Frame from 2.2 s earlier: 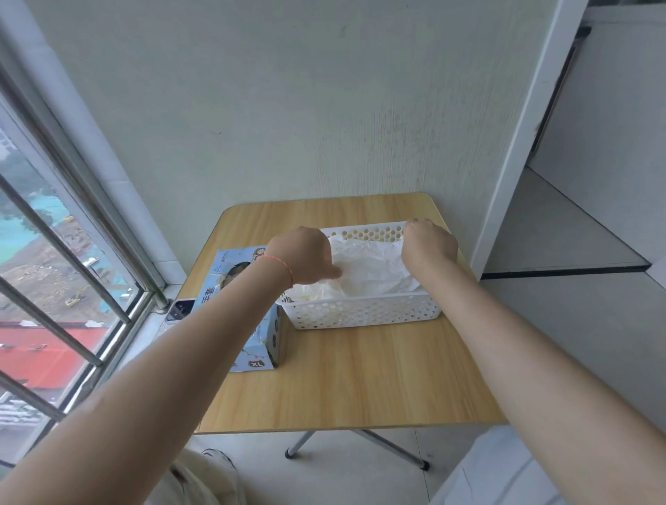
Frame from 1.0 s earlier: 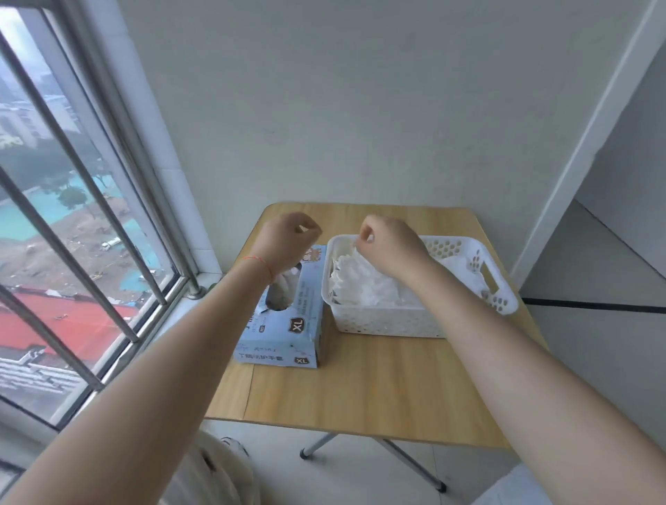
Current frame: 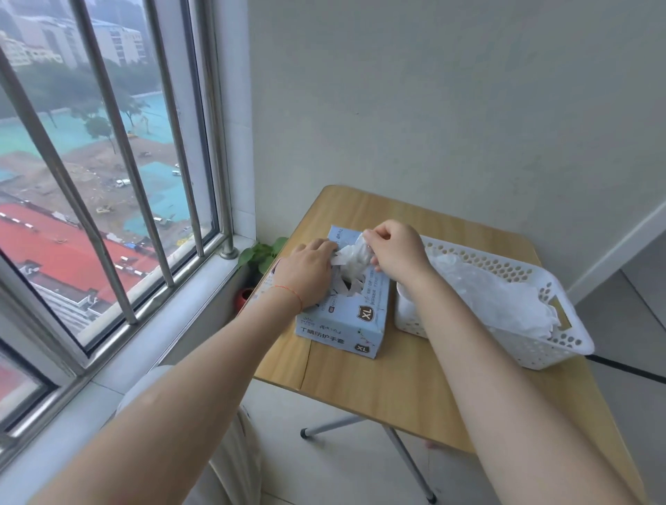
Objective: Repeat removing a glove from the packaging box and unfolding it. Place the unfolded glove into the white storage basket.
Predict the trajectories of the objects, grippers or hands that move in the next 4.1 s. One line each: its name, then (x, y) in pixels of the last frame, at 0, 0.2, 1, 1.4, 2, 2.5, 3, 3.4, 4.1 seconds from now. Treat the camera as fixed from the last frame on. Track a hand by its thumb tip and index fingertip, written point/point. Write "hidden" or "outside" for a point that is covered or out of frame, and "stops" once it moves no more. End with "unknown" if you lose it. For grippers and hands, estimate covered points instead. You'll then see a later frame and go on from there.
white disposable glove: (353, 258) (356, 257) (365, 257) (359, 256) (357, 256) (360, 243) (363, 238) (361, 243) (352, 250)
left hand: (329, 257)/(336, 243) (328, 255)/(334, 244) (351, 250)/(346, 245) (361, 228)/(353, 243) (368, 224)/(365, 225) (351, 266)/(346, 228) (363, 257)/(350, 229) (364, 268)/(354, 229) (363, 240)/(351, 229)
right hand: (368, 230)/(369, 242) (384, 213)/(382, 227) (386, 217)/(383, 232) (383, 240)/(365, 225) (363, 237)/(364, 243) (379, 220)/(370, 220) (379, 220)/(372, 222) (374, 222)/(366, 225) (370, 232)/(370, 235)

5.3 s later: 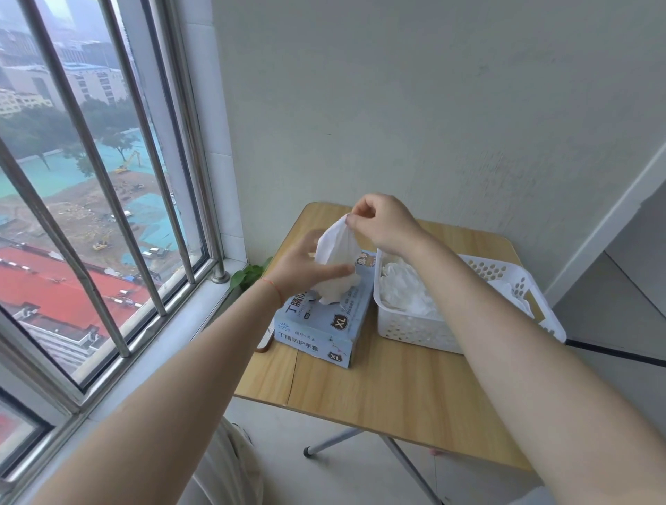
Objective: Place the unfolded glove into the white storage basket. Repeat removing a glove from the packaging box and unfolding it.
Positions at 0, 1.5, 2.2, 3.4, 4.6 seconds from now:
white disposable glove: (337, 255) (388, 240) (436, 264) (449, 296) (449, 296)
white disposable glove: hidden hidden (348, 277) (348, 277) (354, 252)
left hand: (355, 268)/(336, 234) (369, 234)/(368, 239) (407, 245)/(400, 241) (458, 273)/(444, 247) (359, 271)/(341, 237)
right hand: (347, 214)/(352, 218) (397, 154)/(405, 161) (472, 257)/(455, 252) (485, 258)/(490, 251) (372, 205)/(372, 214)

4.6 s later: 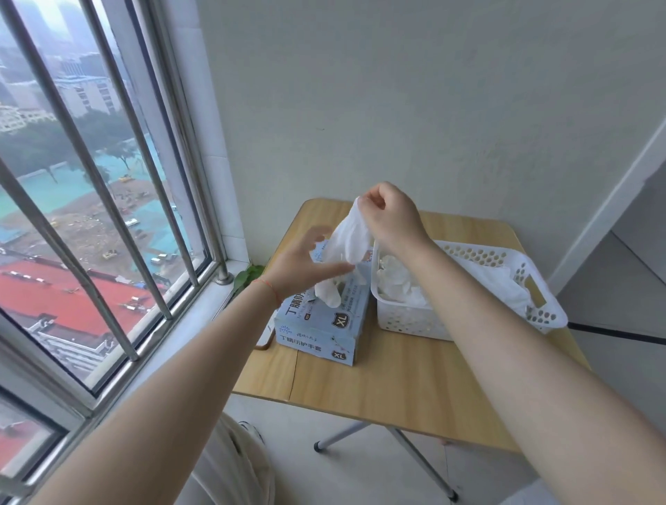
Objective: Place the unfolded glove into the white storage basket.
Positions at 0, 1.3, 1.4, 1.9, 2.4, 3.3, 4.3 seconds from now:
white disposable glove: (347, 246) (351, 249) (358, 257) (362, 269) (362, 274) (458, 257) (447, 283)
left hand: (354, 264)/(336, 232) (306, 191)/(333, 229) (320, 190)/(345, 241) (351, 237)/(357, 221) (359, 252)/(358, 249) (425, 236)/(408, 248) (426, 245)/(422, 238)
right hand: (363, 198)/(365, 206) (364, 197)/(369, 200) (359, 193)/(361, 197) (360, 210)/(364, 206) (354, 206)/(364, 209) (498, 243)/(508, 251) (460, 240)/(463, 246)

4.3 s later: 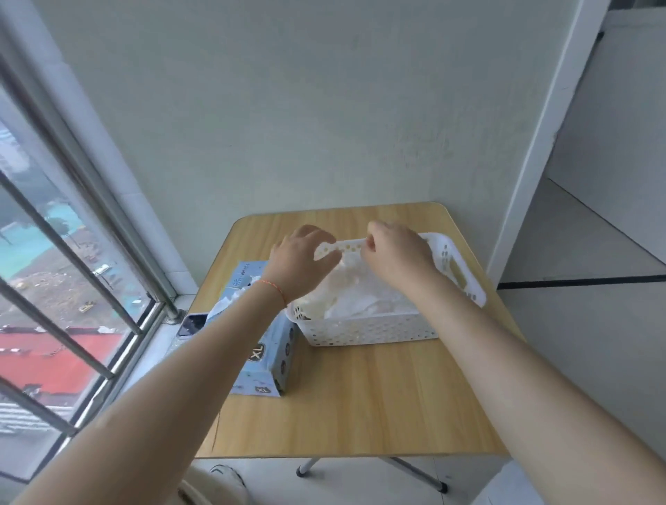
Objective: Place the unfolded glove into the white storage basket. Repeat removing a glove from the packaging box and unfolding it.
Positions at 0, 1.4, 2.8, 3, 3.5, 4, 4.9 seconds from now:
white disposable glove: (234, 298) (235, 282) (202, 262) (219, 255) (217, 300) (242, 289) (378, 276)
left hand: (338, 249)/(336, 242) (224, 256)/(226, 260) (208, 226)/(209, 227) (194, 242)/(199, 230) (230, 251)/(241, 248) (249, 271)/(256, 272) (347, 241)/(344, 232)
right hand: (372, 237)/(377, 242) (260, 251)/(261, 248) (247, 236)/(256, 234) (259, 206)/(258, 203) (232, 186)/(248, 189) (285, 201)/(298, 198) (428, 247)/(433, 254)

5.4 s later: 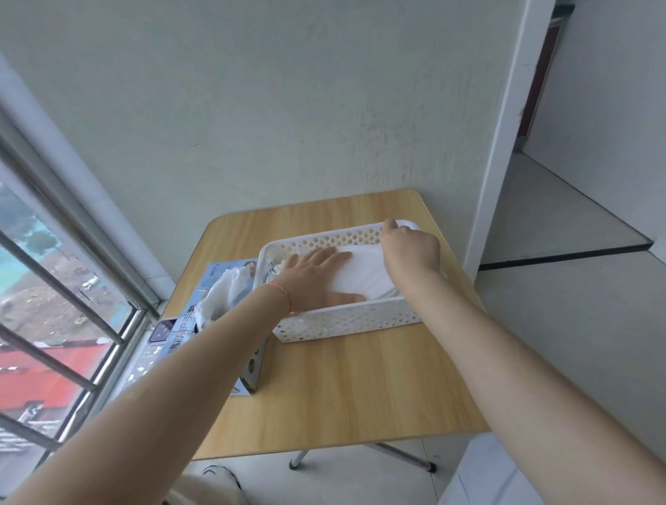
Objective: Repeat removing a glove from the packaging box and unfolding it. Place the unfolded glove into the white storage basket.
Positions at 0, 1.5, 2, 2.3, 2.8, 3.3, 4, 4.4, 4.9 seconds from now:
white disposable glove: (359, 273) (268, 297) (268, 297) (268, 297) (268, 297) (268, 297) (268, 297) (268, 297) hidden
white disposable glove: (224, 296) (208, 287) (201, 274) (182, 267) (176, 263) (163, 296) (172, 288) (194, 276) (318, 263)
left hand: (363, 297)/(346, 252) (186, 268)/(179, 270) (186, 241)/(185, 245) (156, 222)/(159, 230) (134, 242)/(140, 243) (162, 239)/(179, 232) (190, 286)/(208, 289) (211, 244)/(217, 255) (314, 240)/(301, 236)
right hand: (410, 250)/(399, 231) (217, 239)/(213, 242) (198, 210)/(199, 217) (181, 238)/(203, 233) (206, 226)/(215, 228) (183, 196)/(177, 209) (215, 206)/(210, 215) (269, 228)/(248, 231) (384, 226)/(390, 235)

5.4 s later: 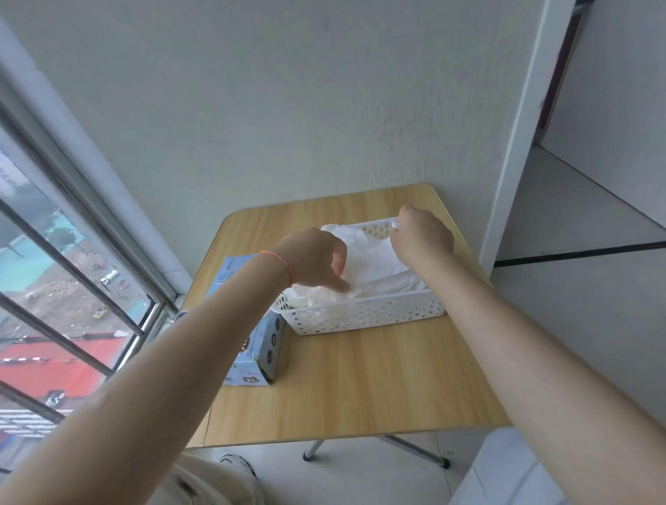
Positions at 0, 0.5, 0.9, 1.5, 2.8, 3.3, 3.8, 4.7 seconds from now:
white disposable glove: (359, 262) (364, 270) (358, 269) (229, 314) stops
white disposable glove: hidden hidden (240, 288) (237, 296) (163, 243) (209, 262) (209, 294) (261, 261)
left hand: (346, 286)/(335, 275) (358, 251)/(349, 250) (368, 274)/(355, 244) (223, 285)/(235, 282) (128, 232)/(151, 223) (179, 270)/(169, 260) (205, 268)/(212, 264) (230, 253)/(225, 263)
right hand: (410, 227)/(407, 228) (423, 240)/(413, 227) (391, 229)/(408, 218) (234, 298)/(257, 291) (203, 263)/(192, 273) (192, 241)/(190, 234) (190, 203)/(207, 201) (313, 201)/(310, 215)

